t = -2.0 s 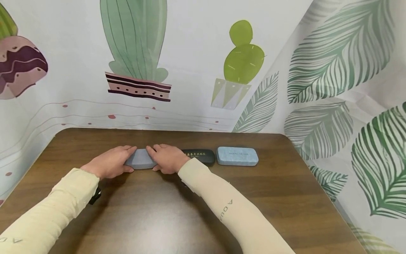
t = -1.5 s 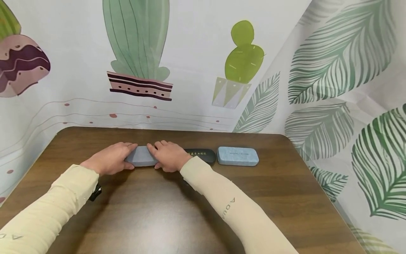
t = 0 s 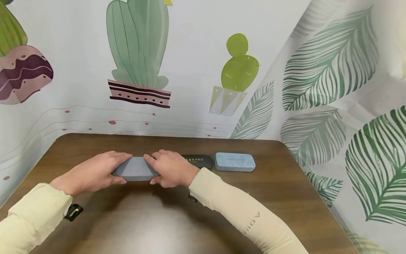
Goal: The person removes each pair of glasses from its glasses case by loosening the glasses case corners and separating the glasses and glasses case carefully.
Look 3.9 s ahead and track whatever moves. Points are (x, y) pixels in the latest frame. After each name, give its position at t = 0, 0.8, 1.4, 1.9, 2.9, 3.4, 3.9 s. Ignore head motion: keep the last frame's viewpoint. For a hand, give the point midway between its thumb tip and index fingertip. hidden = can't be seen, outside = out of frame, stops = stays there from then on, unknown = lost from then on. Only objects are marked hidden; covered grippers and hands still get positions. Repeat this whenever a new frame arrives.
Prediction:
gray glasses case: (136, 169) (127, 185) (125, 191) (126, 195) stops
left hand: (131, 169) (120, 186) (117, 192) (118, 196) stops
right hand: (148, 169) (141, 186) (139, 192) (139, 196) stops

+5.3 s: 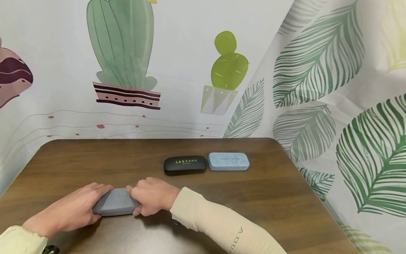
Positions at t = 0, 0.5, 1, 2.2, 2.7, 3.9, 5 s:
right hand: (135, 207) (134, 206) (135, 206) (135, 206) (135, 205) (134, 203) (137, 196)

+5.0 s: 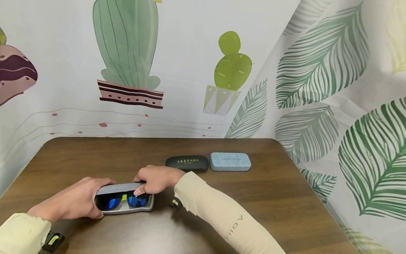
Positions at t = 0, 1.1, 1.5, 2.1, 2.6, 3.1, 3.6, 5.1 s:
black and lime sunglasses with blue lenses: (124, 200) (124, 200) (116, 202) (116, 202) (117, 202) (116, 203) (117, 204) (117, 214)
right hand: (139, 194) (122, 207) (131, 201) (131, 201) (131, 203) (130, 204) (129, 203) (130, 212)

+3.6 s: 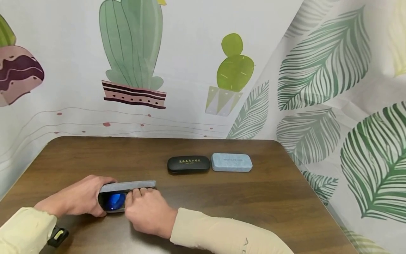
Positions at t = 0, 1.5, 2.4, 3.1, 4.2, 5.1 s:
black and lime sunglasses with blue lenses: (120, 201) (119, 211) (111, 236) (105, 244) (103, 249) (110, 245)
right hand: (131, 201) (132, 210) (123, 236) outside (113, 238) (136, 183)

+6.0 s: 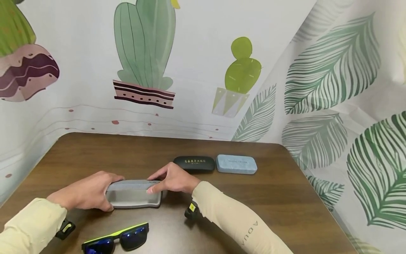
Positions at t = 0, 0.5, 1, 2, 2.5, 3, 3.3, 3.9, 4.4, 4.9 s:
gray glasses case: (133, 194) (132, 193) (131, 194) (132, 176) (129, 159) (122, 165) (123, 167) (127, 166) stops
left hand: (120, 195) (121, 196) (120, 197) (120, 175) (118, 159) (105, 166) (109, 167) (113, 166) (145, 161) (178, 164)
right hand: (148, 188) (148, 193) (148, 196) (149, 174) (145, 158) (151, 154) (143, 166) (147, 165) (173, 161) (199, 164)

